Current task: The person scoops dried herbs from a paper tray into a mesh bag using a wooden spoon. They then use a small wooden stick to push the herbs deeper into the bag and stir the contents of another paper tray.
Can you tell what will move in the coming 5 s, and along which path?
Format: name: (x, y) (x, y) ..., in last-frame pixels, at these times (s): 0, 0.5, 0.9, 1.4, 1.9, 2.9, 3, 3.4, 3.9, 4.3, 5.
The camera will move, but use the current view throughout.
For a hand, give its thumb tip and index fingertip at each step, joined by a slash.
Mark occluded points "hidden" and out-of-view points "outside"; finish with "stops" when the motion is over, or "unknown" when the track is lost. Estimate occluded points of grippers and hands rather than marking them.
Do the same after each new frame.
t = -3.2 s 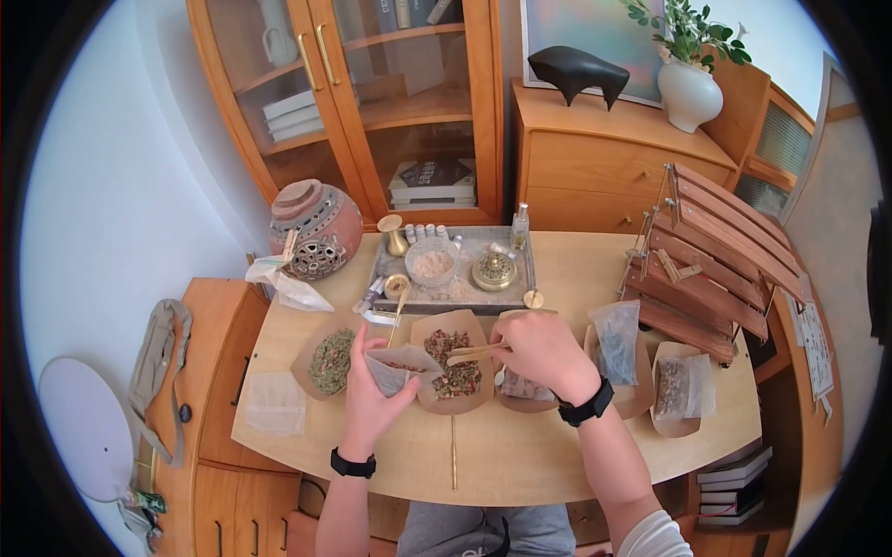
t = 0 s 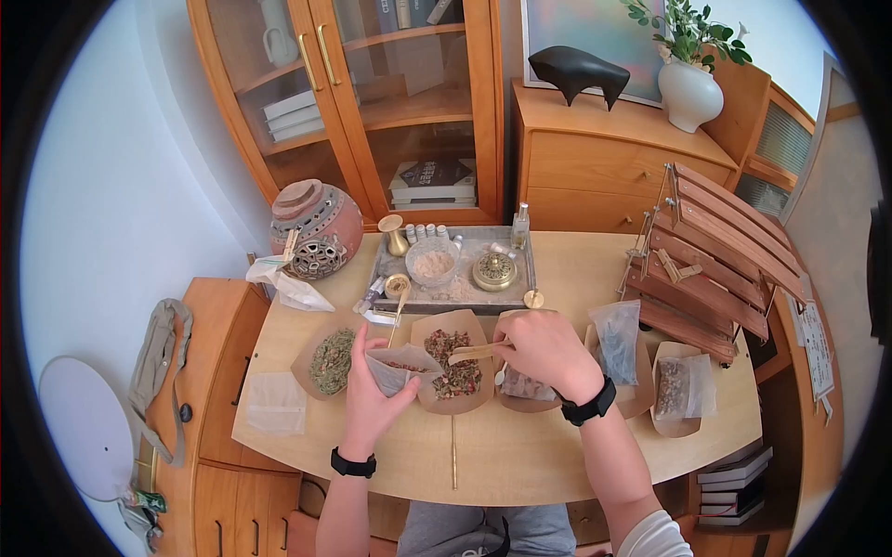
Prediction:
wooden tongs: (479, 351) (473, 359) (478, 355) (477, 364) (478, 364) (468, 343) (478, 340) (465, 359) (469, 335) (455, 361) (467, 359)
right hand: (498, 347)/(508, 344) (494, 353)/(498, 348) (499, 351)/(504, 346) (498, 359)/(501, 352) (498, 354)/(502, 350) (497, 341)/(501, 334) (504, 339)/(509, 333) (482, 357)/(489, 354) (505, 335)/(508, 329) (478, 358)/(482, 352) (481, 355)/(492, 352)

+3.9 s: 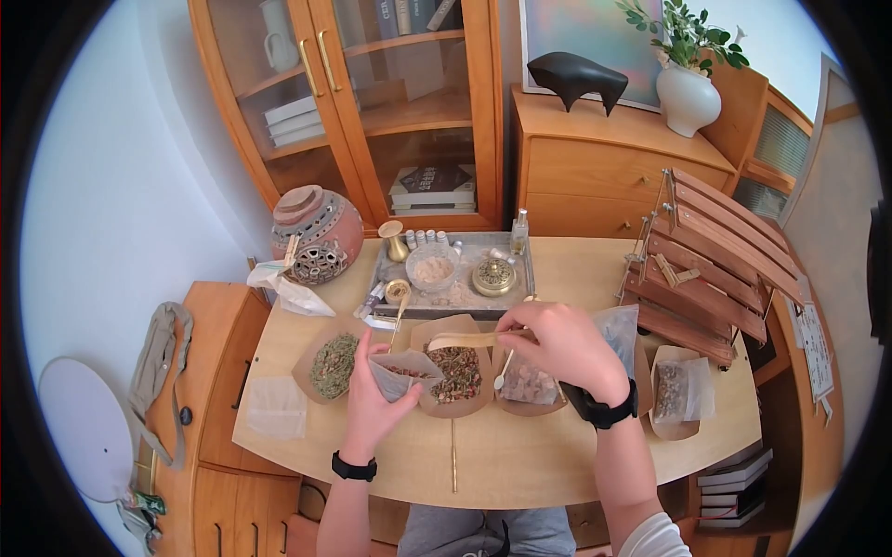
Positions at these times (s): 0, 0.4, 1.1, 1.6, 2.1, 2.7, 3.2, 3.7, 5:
wooden tongs: (468, 340) (455, 365) (467, 363) (474, 344) (458, 353) (476, 350) stops
right hand: (504, 339)/(507, 334) (477, 363)/(482, 356) (481, 360)/(492, 356) (507, 341)/(511, 337) (489, 352)/(492, 346) (502, 346)/(508, 345) stops

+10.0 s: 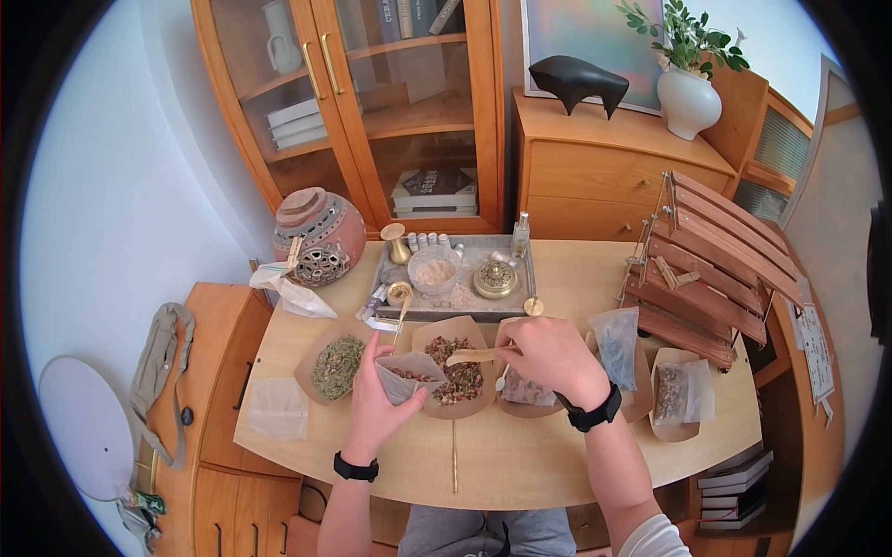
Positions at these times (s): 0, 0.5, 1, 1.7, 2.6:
wooden tongs: (478, 355) (478, 355) (478, 355) (480, 357) (468, 370)
right hand: (506, 351)/(510, 349) (506, 350)/(510, 349) (506, 350)/(511, 350) (507, 351)/(514, 350) (487, 368)/(494, 363)

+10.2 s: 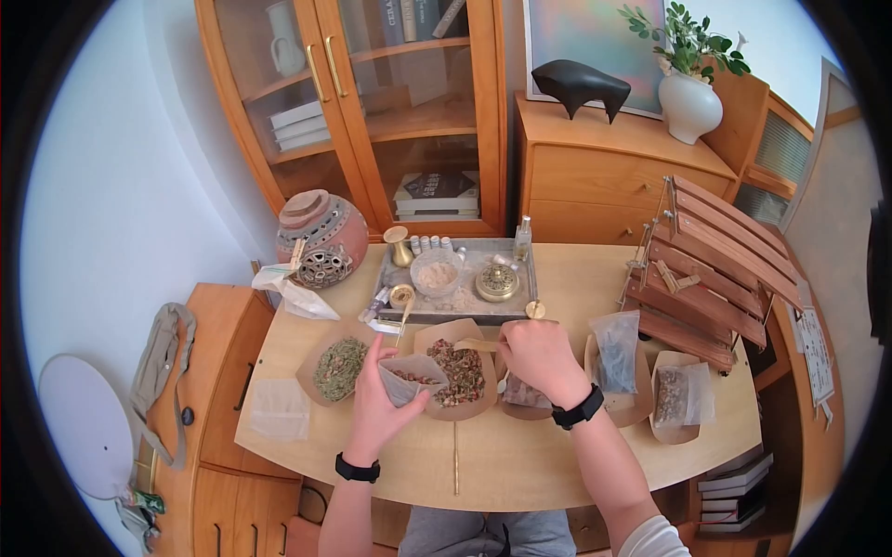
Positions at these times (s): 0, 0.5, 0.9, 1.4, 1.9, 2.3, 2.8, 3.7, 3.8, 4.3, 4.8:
wooden tongs: (484, 345) (484, 344) (488, 347) (487, 342) (484, 345) (477, 346) (480, 342) (490, 358) (491, 357) (472, 354) (498, 358)
right hand: (502, 344)/(513, 346) (504, 344)/(512, 342) (507, 344)/(514, 341) (509, 339)/(515, 339) (508, 340)/(514, 342) (496, 348)/(504, 345) (498, 340)/(507, 337) (514, 349)/(517, 349) (513, 349)/(516, 349) (504, 349)/(505, 347) (526, 348)/(526, 348)

